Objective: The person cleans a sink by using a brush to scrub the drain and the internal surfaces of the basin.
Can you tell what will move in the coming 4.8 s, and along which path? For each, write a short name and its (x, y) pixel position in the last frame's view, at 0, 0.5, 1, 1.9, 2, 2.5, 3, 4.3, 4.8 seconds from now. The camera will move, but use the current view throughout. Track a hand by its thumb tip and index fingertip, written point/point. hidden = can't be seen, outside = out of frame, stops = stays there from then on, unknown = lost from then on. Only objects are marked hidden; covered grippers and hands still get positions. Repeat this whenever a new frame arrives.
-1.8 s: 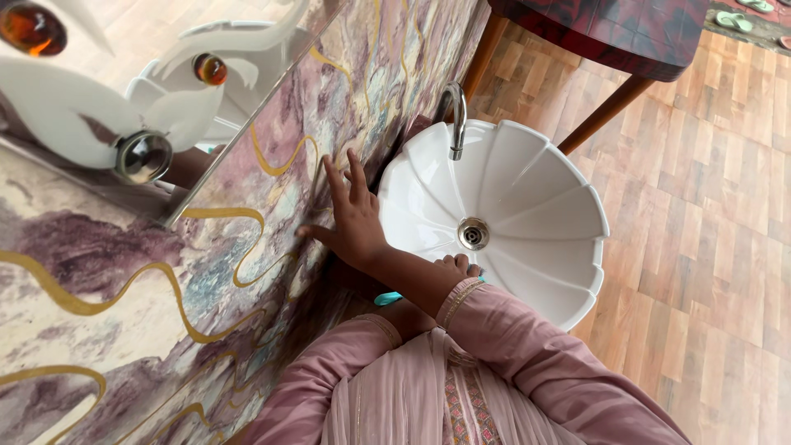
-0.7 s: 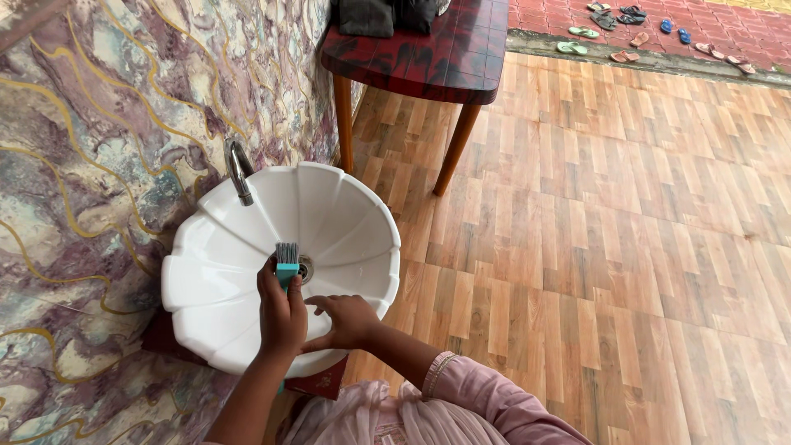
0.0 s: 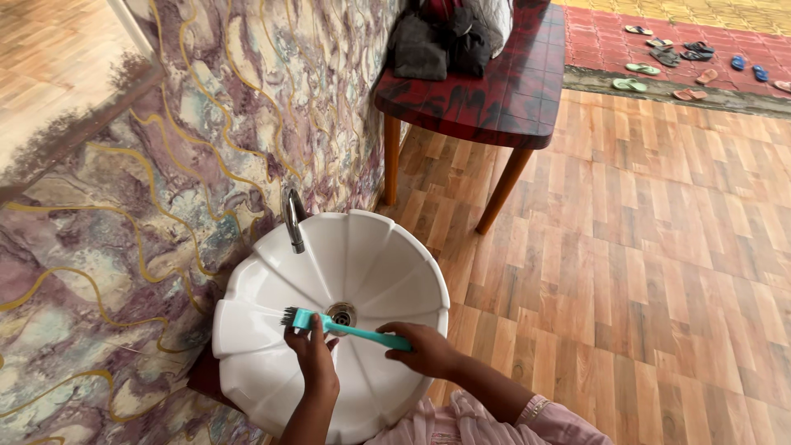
teal scrub brush: (349, 331) (375, 331) (381, 280) (368, 277) (400, 344) (419, 354) (409, 362) (358, 345) (329, 287)
left hand: (314, 322)/(296, 321) (355, 360)/(330, 348) (355, 373)/(330, 373) (348, 374)/(318, 379) (351, 374)/(320, 377) (365, 381)/(334, 378) (363, 373)/(331, 373) (368, 368)/(334, 373) (365, 372)/(323, 385)
right hand: (390, 356)/(381, 328) (410, 321)/(392, 307) (421, 301)/(399, 289) (407, 294)/(389, 282) (422, 322)/(400, 315) (438, 330)/(420, 326) (434, 339)/(408, 337) (391, 324)/(367, 321) (363, 306)/(341, 296)

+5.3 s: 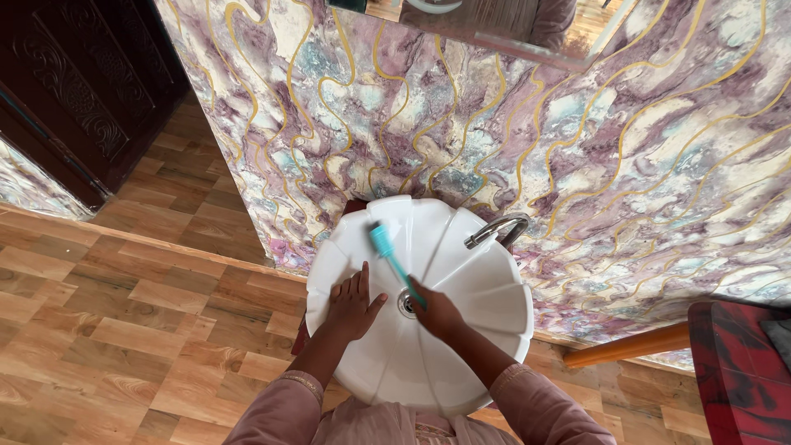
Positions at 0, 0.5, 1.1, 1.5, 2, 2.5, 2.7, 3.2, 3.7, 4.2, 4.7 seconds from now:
teal scrub brush: (397, 267) (419, 262) (417, 265) (430, 249) (419, 260) (384, 283) (427, 245) (385, 243) (377, 242) (377, 259) (431, 249)
left hand: (384, 297)/(362, 265) (385, 304)/(366, 270) (384, 303)/(368, 273) (383, 301)/(367, 272) (384, 301)/(368, 271) (383, 298)/(367, 267) (383, 302)/(367, 272) (384, 305)/(370, 280) stops
right hand: (422, 292)/(422, 267) (426, 298)/(425, 276) (429, 299)/(425, 277) (433, 286)/(435, 265) (431, 295)/(429, 275) (413, 300)/(411, 277) (422, 278)/(427, 258) (394, 279)/(391, 254) (390, 273)/(386, 253) (397, 276)/(395, 256) (427, 286)/(430, 267)

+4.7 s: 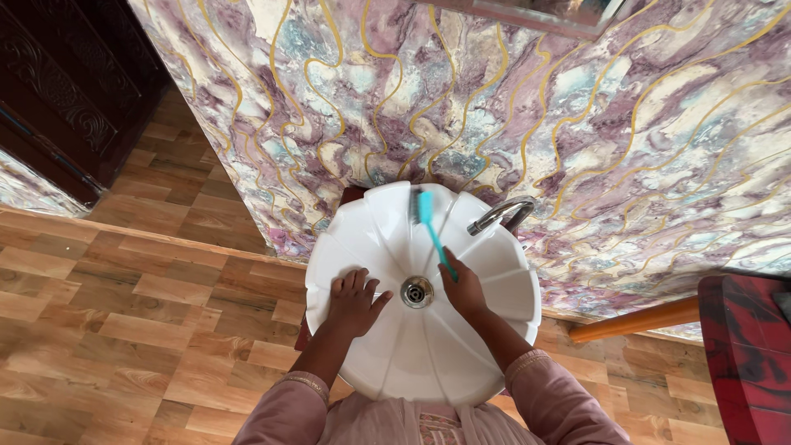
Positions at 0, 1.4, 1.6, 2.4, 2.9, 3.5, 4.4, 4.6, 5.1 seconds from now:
teal scrub brush: (436, 240) (434, 241) (429, 230) (415, 304) (386, 321) (362, 258) (361, 245) (403, 265) (366, 256)
left hand: (389, 297)/(375, 281) (391, 300)/(377, 286) (389, 298)/(377, 285) (387, 292)/(371, 268) (391, 301)/(365, 269) (381, 258)/(384, 229) (386, 240)/(395, 218) (409, 256)/(412, 230) (386, 258)/(392, 229)
right hand: (434, 279)/(436, 259) (434, 263)/(443, 244) (430, 266)/(439, 246) (444, 321)/(440, 297) (394, 357)/(395, 316) (481, 314)/(477, 306) (476, 315)/(476, 307) (481, 311)/(478, 303) (484, 315)/(481, 313)

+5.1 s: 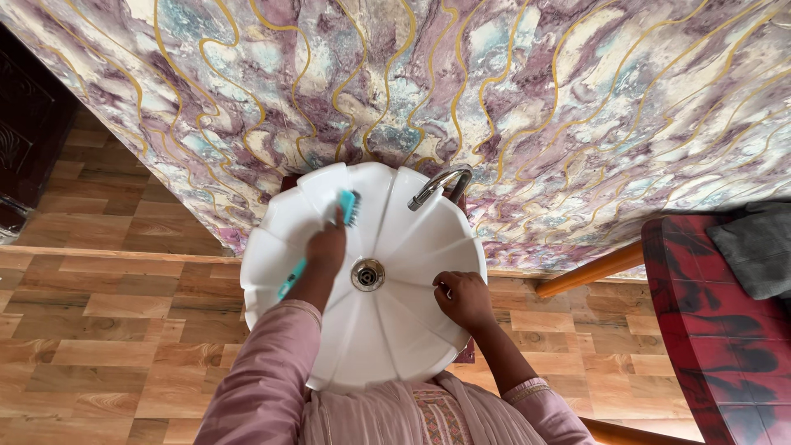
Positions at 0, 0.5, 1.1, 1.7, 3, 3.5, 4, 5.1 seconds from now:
teal scrub brush: (320, 245) (304, 248) (328, 222) (345, 259) (355, 306) (317, 291) (283, 299) (288, 310)
left hand: (342, 244)/(343, 213) (330, 246)/(336, 224) (348, 217)/(353, 208) (366, 251)/(375, 234) (371, 308)/(386, 276) (336, 292)/(342, 266) (302, 290)/(303, 260) (317, 304)/(314, 292)

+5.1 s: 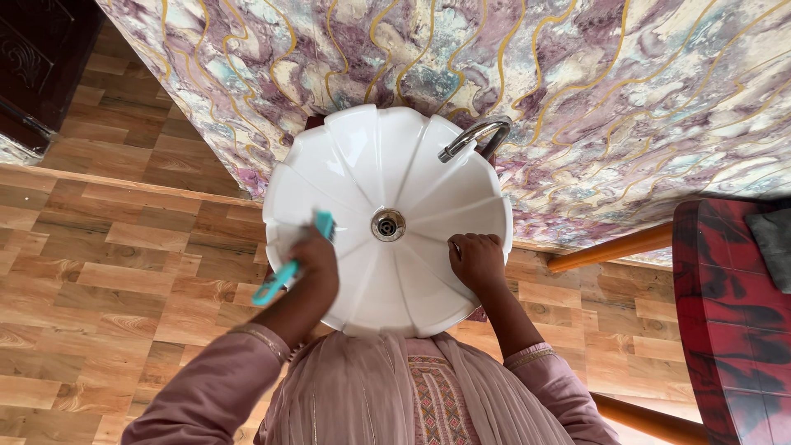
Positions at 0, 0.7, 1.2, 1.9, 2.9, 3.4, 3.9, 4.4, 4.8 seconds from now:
teal scrub brush: (297, 260) (282, 245) (343, 290) (410, 241) (389, 260) (391, 247) (383, 243) (393, 235) (399, 244)
left hand: (326, 257)/(323, 244) (316, 247)/(313, 231) (366, 283)/(366, 271) (428, 218)/(426, 227) (336, 245)/(328, 212) stops
right hand: (454, 244)/(454, 246) (451, 245)/(453, 246) (449, 245)/(450, 245) (421, 274)/(414, 260) (403, 275)/(414, 268) (406, 273)/(407, 234) (405, 269)/(395, 238) (416, 262)/(410, 235) (424, 270)/(420, 249)

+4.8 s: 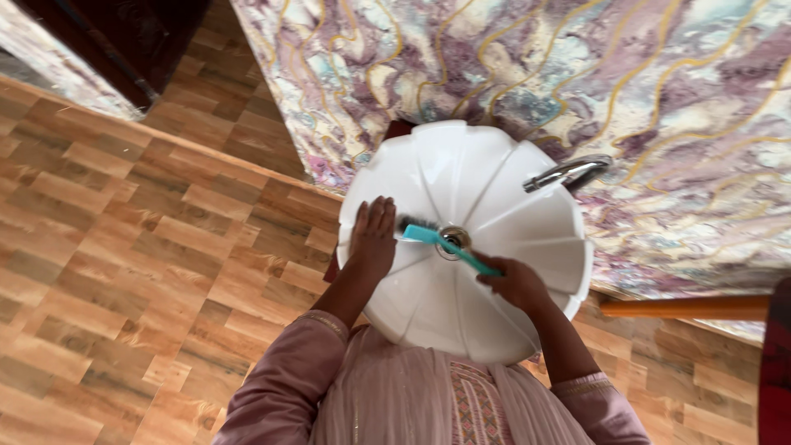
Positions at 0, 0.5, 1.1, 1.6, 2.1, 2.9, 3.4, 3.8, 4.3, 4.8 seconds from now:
teal scrub brush: (456, 251) (484, 242) (443, 232) (458, 260) (469, 259) (482, 248) (494, 248) (503, 242) (502, 235) (474, 253)
left hand: (396, 241)/(393, 207) (395, 240)/(394, 205) (397, 242)/(396, 208) (451, 302)/(439, 260) (436, 225)/(443, 208) (413, 194)/(413, 196) (415, 197)/(414, 202) (417, 200)/(417, 211) (421, 204)/(420, 213) (425, 208)/(421, 215)
right hand: (478, 283)/(476, 261) (485, 281)/(490, 256) (452, 257)/(443, 221) (479, 275)/(465, 248) (478, 280)/(473, 253) (489, 269)/(482, 241) (487, 264)/(483, 255) (494, 254)/(492, 245) (496, 244)/(495, 237) (471, 264)/(469, 255)

